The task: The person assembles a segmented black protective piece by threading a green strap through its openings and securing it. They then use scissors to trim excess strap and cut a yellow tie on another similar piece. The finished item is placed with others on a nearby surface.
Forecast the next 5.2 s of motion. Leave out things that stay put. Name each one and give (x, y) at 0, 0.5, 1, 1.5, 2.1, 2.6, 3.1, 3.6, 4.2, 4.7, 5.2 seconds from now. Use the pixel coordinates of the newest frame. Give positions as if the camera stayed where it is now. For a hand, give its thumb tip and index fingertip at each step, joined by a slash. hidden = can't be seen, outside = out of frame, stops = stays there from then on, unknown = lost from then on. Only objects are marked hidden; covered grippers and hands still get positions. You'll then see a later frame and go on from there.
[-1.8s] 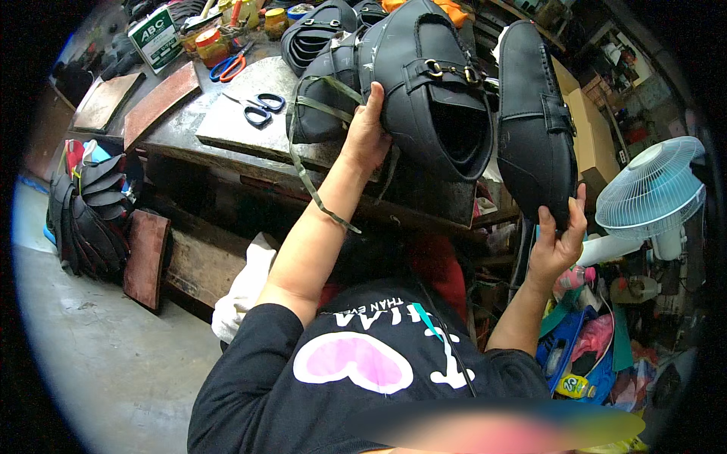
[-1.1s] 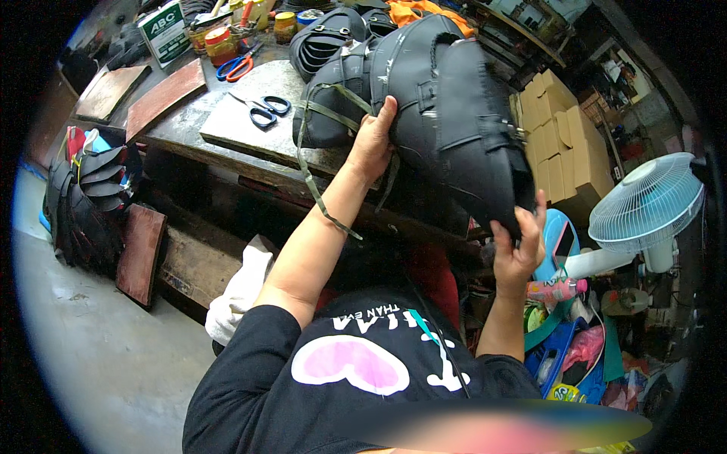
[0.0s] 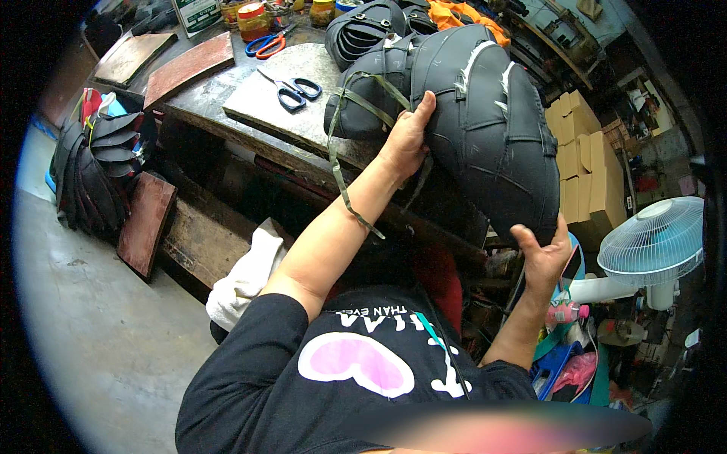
green strap: (332, 153) (323, 144) (321, 143) (320, 143) (322, 144) (322, 148) (324, 147) (324, 149) (325, 152) (350, 144) (363, 121)
short stack of black buckled shoe uppers: (460, 102) (464, 100) (462, 100) (458, 97) (458, 95) (462, 97) (460, 101) (445, 84) (468, 92) (550, 149) (496, 170)
black shoe upper with white lining: (517, 153) (590, 218) (538, 203) (503, 197) (495, 187) (510, 186) (600, 235) (509, 150) (489, 110) hidden hidden
left hand: (429, 92)/(448, 108) (418, 87)/(444, 93) (418, 88)/(441, 99) (417, 90)/(442, 102) (422, 93)/(443, 106) (408, 81)/(441, 91) (413, 80)/(442, 90) (386, 80)/(440, 80) (401, 77)/(445, 90) (444, 90)/(463, 146) (446, 154)/(427, 152)
right hand: (512, 225)/(536, 198) (575, 279)/(595, 262) (492, 259)/(526, 239) (460, 255)/(503, 226) (442, 248)/(481, 210) (476, 244)/(513, 210) (571, 304)/(611, 285) (495, 222)/(510, 187) (465, 173)/(482, 125) (504, 175)/(562, 184) (432, 233)/(449, 203)

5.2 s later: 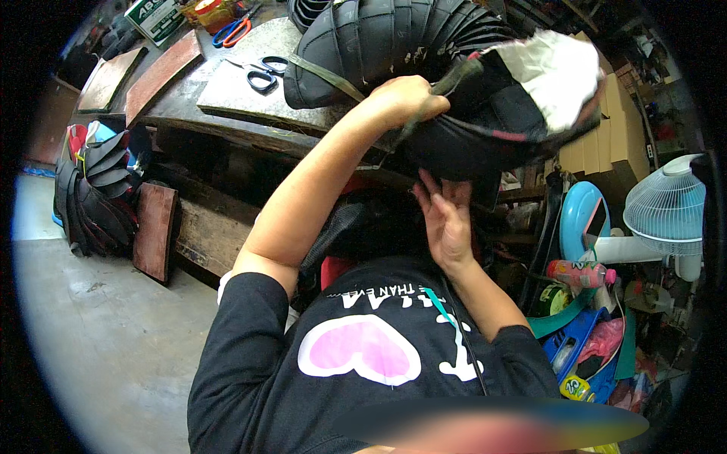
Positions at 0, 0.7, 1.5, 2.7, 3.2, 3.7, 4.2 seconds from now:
green strap: (341, 85) (483, 140) (432, 82) (456, 100) (398, 75) (398, 65) (517, 106)
long curved stack of black shoe uppers: (392, 36) (392, 36) (392, 36) (392, 36) (430, 32) (439, 29) (435, 24)
short stack of black buckled shoe uppers: (500, 119) (501, 161) (492, 140) (544, 128) (547, 118) (537, 116) hidden
left hand: (439, 106)/(420, 107) (454, 122)/(443, 113) (430, 25)/(479, 68) (491, 96)/(483, 67) (510, 104)/(496, 75) (497, 85)/(491, 73) (499, 101)/(516, 72)
right hand: (434, 198)/(452, 160) (434, 158)/(417, 154) (484, 120)/(466, 105) (514, 79)/(495, 72) (499, 74)/(498, 60) (504, 108)/(498, 105) (535, 153)/(527, 142)

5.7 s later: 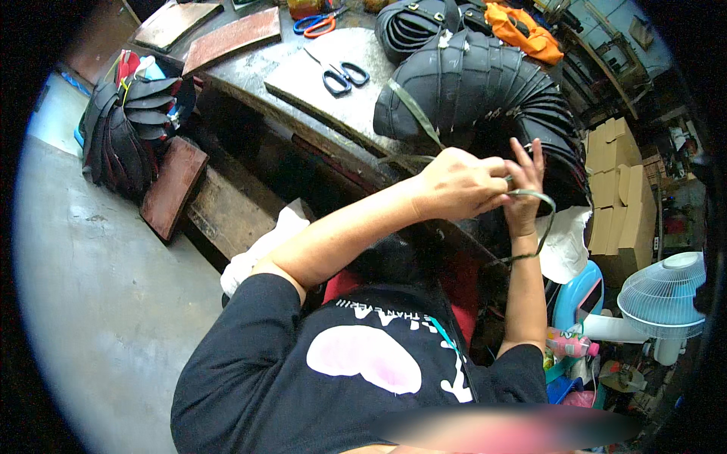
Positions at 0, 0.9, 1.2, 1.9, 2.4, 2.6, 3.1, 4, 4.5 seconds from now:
green strap: (534, 195) (572, 206) (489, 244) (465, 236) (471, 243) (471, 247) (470, 248) (501, 226) (370, 135)
long curved stack of black shoe uppers: (494, 79) (500, 94) (510, 97) (501, 79) (461, 83) (472, 95) (498, 76) (443, 75) (443, 75)
second short stack of black buckled shoe uppers: (415, 25) (415, 25) (415, 25) (415, 25) (415, 25) (415, 25) (413, 22) (543, 109) (540, 105)
left hand: (505, 206)/(492, 191) (341, 121)/(340, 91) (494, 186)/(536, 166) (488, 219)/(472, 201) (486, 213)/(469, 196) (486, 211)/(469, 195) (485, 208)/(472, 193) (513, 169)/(492, 161) (508, 124)/(485, 141)
right hand: (503, 173)/(501, 161) (600, 242)/(583, 218) (493, 221)/(495, 198) (499, 164)/(534, 127) (454, 72)/(451, 52) (350, 40)/(397, 36) (376, 44)/(387, 19) (551, 201)/(568, 169) (537, 196)/(560, 160)

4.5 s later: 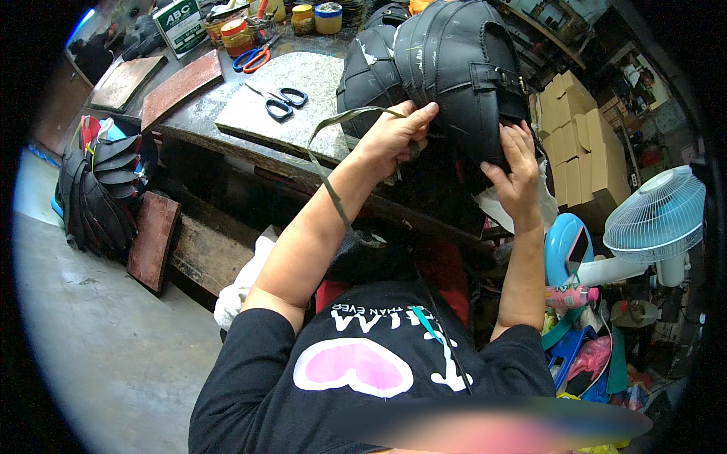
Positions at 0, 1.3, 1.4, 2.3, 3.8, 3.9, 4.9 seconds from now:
green strap: (314, 148) (317, 151) (317, 151) (327, 154) (337, 155) (333, 155) (325, 153)
second short stack of black buckled shoe uppers: (463, 77) (465, 91) (466, 90) (471, 88) (442, 81) (443, 83) (457, 92)
black loafer upper: hidden hidden hidden hidden hidden (570, 45) (577, 171)
left hand: (437, 103)/(420, 125) (423, 108)/(405, 122) (423, 108)/(405, 122) (430, 105)/(420, 121) (432, 110)/(421, 124) stops
right hand: (485, 162)/(496, 121) (520, 160)/(524, 150) (522, 160)/(527, 150) (554, 143)/(569, 134) outside (614, 66)/(631, 61) (580, 212)/(593, 211)

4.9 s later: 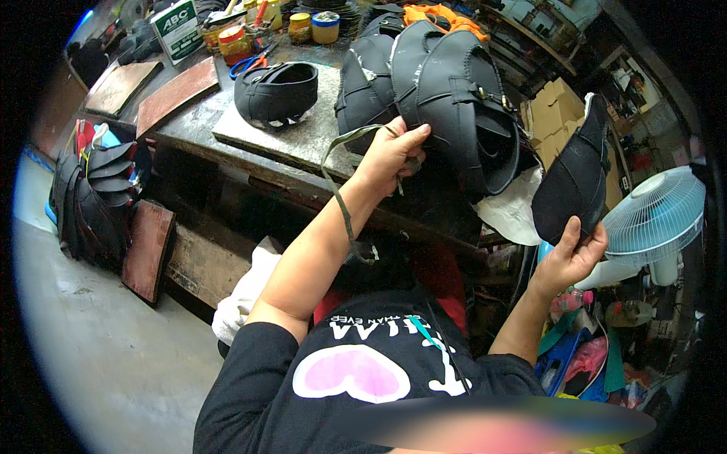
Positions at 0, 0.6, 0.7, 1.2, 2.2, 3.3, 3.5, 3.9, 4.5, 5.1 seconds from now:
second short stack of black buckled shoe uppers: (457, 104) (462, 110) (460, 110) (460, 111) (433, 89) (437, 85) (435, 85) (433, 80) stops
black loafer upper: (571, 179) (562, 267) (562, 274) (515, 307) (469, 258) (465, 269) (462, 269) (452, 271) stops
black loafer upper with buckle: hidden hidden hidden hidden (510, 156) (506, 169) (499, 168) (492, 164) stops
left hand: (429, 125)/(417, 134) (424, 121)/(416, 130) (423, 121)/(414, 131) (425, 122)/(413, 133) (415, 116)/(407, 135) (414, 116)/(406, 135) (415, 116)/(407, 135) (419, 118)/(410, 139) (420, 115)/(412, 141) (414, 116)/(406, 138)
right hand: (575, 219)/(587, 217) (588, 277)/(593, 245) (585, 278)/(592, 242) (518, 262)/(516, 200) (511, 238)/(524, 229) (502, 255)/(519, 246) (497, 255)/(514, 247) (480, 254)/(498, 245) (478, 250)/(497, 241) (482, 257)/(499, 247)

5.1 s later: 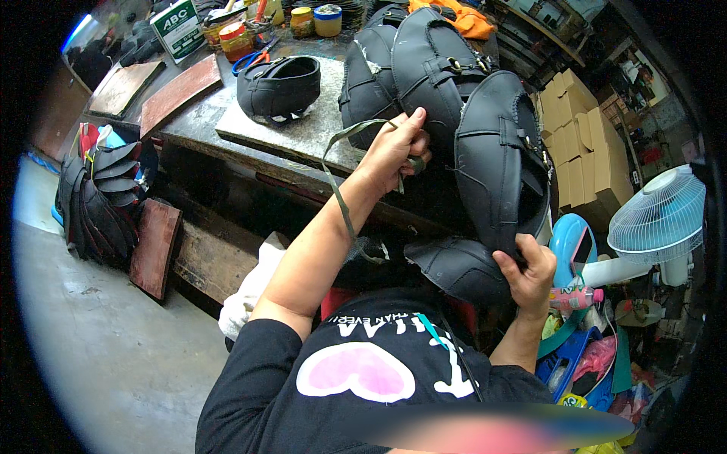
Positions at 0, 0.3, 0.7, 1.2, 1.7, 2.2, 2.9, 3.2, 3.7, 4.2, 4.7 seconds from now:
second short stack of black buckled shoe uppers: (437, 70) (435, 74) (436, 72) (436, 73) (448, 84) (458, 99) (457, 103) (457, 105) (465, 109) stops
black loafer upper: (460, 269) (459, 268) (459, 270) (461, 264) (478, 243) (464, 258) (484, 263) (485, 265) (472, 250) (590, 239) (476, 122)
black loafer upper with buckle: (500, 159) (499, 157) (493, 157) (505, 155) (467, 105) (479, 129) (536, 160) (543, 157) (471, 109) hidden hidden
left hand: (420, 108)/(412, 131) (420, 107)/(413, 130) (417, 107)/(410, 129) (418, 106)/(412, 132) (394, 89)/(408, 130) (410, 101)/(412, 130) (413, 102)/(403, 140) (412, 100)/(404, 138) (428, 105)/(425, 123) (424, 94)/(422, 110) (418, 97)/(427, 107)
right hand: (491, 254)/(509, 244) (486, 255)/(504, 244) (480, 256)/(498, 246) (496, 250)/(509, 237) (493, 197)/(494, 184) (487, 228)/(495, 211) (531, 247)/(545, 239) (534, 248)/(550, 237) (487, 218)/(493, 186) (685, 314)/(690, 320) (463, 198)/(490, 177)

